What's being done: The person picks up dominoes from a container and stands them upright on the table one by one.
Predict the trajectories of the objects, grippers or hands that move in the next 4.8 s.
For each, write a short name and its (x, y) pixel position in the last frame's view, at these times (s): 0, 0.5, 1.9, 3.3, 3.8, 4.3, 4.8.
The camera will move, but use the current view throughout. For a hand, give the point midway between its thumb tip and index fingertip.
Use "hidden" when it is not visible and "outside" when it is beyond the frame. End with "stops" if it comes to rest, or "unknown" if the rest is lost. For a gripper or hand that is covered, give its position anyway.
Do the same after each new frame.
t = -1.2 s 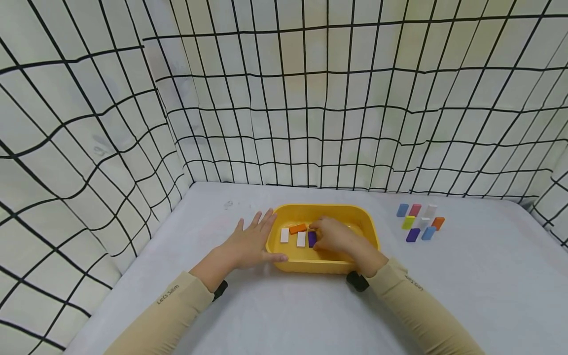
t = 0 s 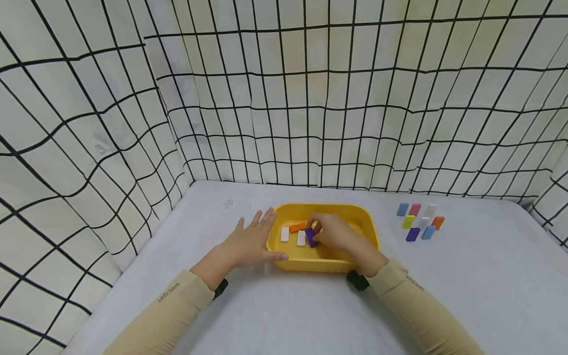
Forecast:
purple domino: (311, 238) (315, 231) (364, 217) (440, 216) (451, 220) (448, 228) (443, 234)
right hand: (299, 235) (303, 229) (355, 215) (429, 214) (441, 219) (439, 226) (435, 231)

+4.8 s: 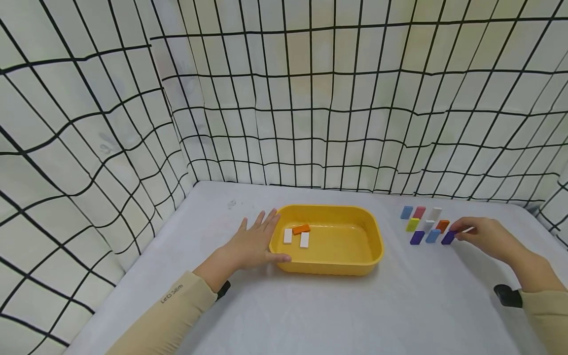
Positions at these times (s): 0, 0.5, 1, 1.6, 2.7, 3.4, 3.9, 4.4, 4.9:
right hand: (440, 235) (439, 234) (451, 218) (412, 212) (316, 236) (297, 245) stops

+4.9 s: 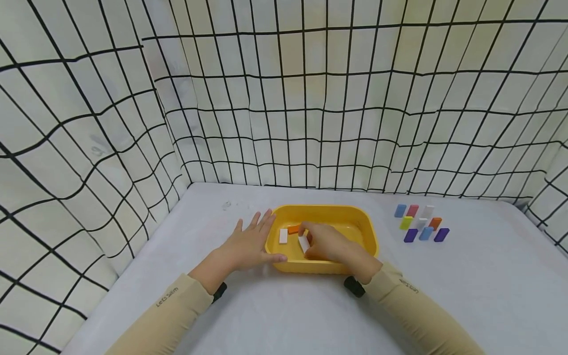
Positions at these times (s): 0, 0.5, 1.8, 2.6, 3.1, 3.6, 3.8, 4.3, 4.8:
white domino: (304, 244) (303, 242) (346, 216) (392, 220) (409, 231) (413, 239) (412, 242) stops
right hand: (290, 245) (291, 238) (337, 215) (381, 220) (396, 231) (401, 240) (400, 243) (400, 247) (404, 247)

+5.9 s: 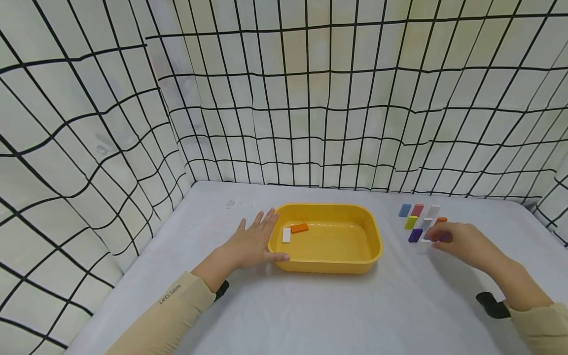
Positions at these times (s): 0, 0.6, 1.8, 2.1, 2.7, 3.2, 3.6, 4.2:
orange domino: (299, 228) (299, 228) (299, 228) (299, 228) (299, 228) (295, 230) (303, 237) (304, 239)
right hand: (417, 243) (410, 224) (320, 226) (304, 231) (285, 230) (284, 233) (289, 236) (292, 241)

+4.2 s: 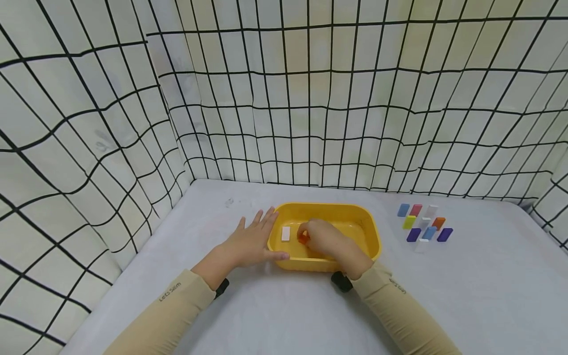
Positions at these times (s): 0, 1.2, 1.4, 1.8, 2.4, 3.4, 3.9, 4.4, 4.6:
orange domino: (304, 238) (304, 240) (307, 233) (315, 227) (329, 217) (371, 214) (401, 217) (429, 219) (435, 224)
right hand: (291, 240) (292, 238) (294, 233) (302, 226) (316, 218) (359, 214) (387, 216) (417, 219) (424, 223)

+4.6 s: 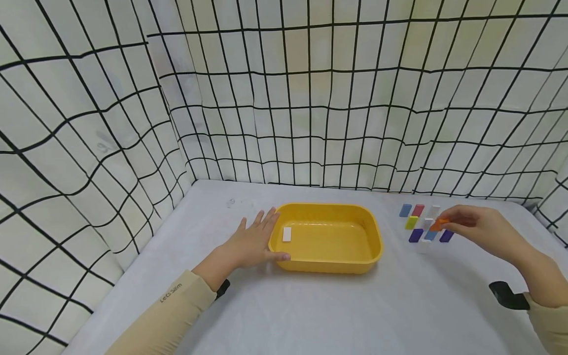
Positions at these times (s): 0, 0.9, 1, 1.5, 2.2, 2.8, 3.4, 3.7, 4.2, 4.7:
orange domino: (438, 225) (441, 242) stops
right hand: (426, 224) (429, 242) (430, 242) (431, 241) (422, 219) (373, 216) (329, 218) (315, 224) (293, 233) (282, 234)

